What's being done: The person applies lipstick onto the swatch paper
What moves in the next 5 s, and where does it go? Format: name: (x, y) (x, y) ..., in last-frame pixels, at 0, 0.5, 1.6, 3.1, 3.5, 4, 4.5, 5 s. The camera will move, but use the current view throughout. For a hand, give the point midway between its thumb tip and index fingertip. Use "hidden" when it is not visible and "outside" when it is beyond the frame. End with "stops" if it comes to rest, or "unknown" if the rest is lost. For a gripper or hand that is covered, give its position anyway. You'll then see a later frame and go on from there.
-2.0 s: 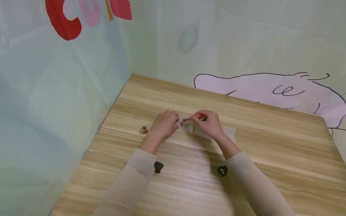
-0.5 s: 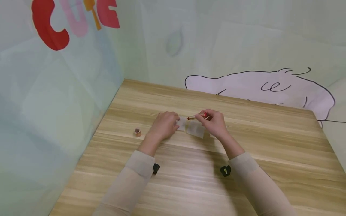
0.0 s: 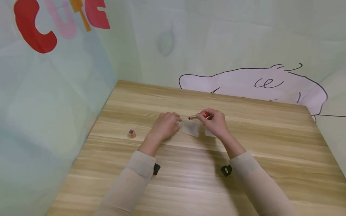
rose-gold lipstick tube: (198, 116) (202, 116) (201, 118) (199, 122) (198, 125) (205, 119) (212, 119) (217, 119)
left hand: (174, 124) (179, 126) (181, 129) (180, 128) (180, 128) (181, 128) (184, 126) (188, 126)
right hand: (191, 116) (195, 116) (193, 118) (190, 123) (189, 126) (198, 120) (206, 118) (209, 118)

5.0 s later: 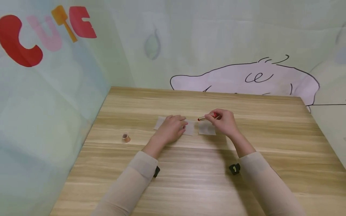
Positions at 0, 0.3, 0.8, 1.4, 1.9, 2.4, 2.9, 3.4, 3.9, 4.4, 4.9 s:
rose-gold lipstick tube: (208, 117) (211, 117) (217, 118) (219, 119) (215, 120) (213, 120) (213, 120) (213, 126) (217, 122) (216, 121) (211, 119)
left hand: (180, 126) (185, 126) (193, 127) (196, 129) (194, 131) (194, 131) (194, 131) (194, 130) (193, 125) (189, 122) (187, 119)
right hand: (200, 117) (205, 118) (210, 119) (212, 119) (208, 120) (205, 120) (205, 121) (206, 125) (210, 120) (208, 121) (203, 118)

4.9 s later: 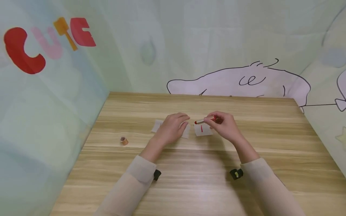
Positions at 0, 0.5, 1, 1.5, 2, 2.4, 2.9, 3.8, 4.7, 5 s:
rose-gold lipstick tube: (205, 121) (198, 120) (188, 125) stops
left hand: (183, 120) (183, 119) (179, 125) (178, 128) (179, 129) (179, 127) (178, 126) stops
right hand: (198, 119) (190, 120) (181, 126) (182, 126) (184, 126) (185, 123) (184, 126) stops

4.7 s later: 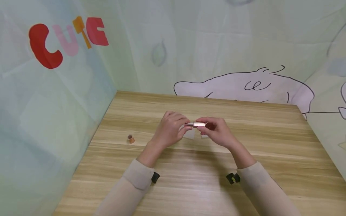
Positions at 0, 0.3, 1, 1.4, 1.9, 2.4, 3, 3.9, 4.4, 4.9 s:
rose-gold lipstick tube: (196, 124) (196, 126) (198, 125) (198, 124) (199, 125) (199, 125) (202, 123) (205, 119) (202, 120) (200, 121)
rose-gold lipstick cap: (131, 139) (131, 139) (131, 139) (130, 138) (130, 138) (129, 138) (143, 126) (166, 117) (175, 120) (182, 123)
left hand: (184, 125) (183, 126) (162, 127) (144, 130) (129, 136) (127, 138) (142, 127) (164, 120) (172, 122) (178, 125)
right hand: (189, 125) (189, 126) (191, 125) (192, 125) (193, 125) (193, 125) (196, 123) (199, 119) (196, 121) (194, 123)

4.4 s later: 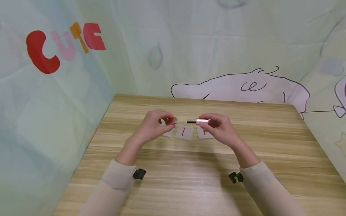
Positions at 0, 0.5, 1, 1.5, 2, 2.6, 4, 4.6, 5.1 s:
rose-gold lipstick tube: (198, 121) (196, 122) (193, 125) (197, 127) (201, 127) (210, 128) (227, 129) stops
rose-gold lipstick cap: (171, 121) (178, 124) (181, 126) (188, 126) (197, 125) (210, 125) (227, 126) stops
left hand: (169, 124) (174, 127) (177, 128) (182, 128) (193, 128) (205, 127) (222, 128) (222, 130) (216, 128)
right hand: (193, 122) (190, 124) (185, 126) (186, 128) (192, 129) (200, 130) (218, 130) (218, 132) (218, 126)

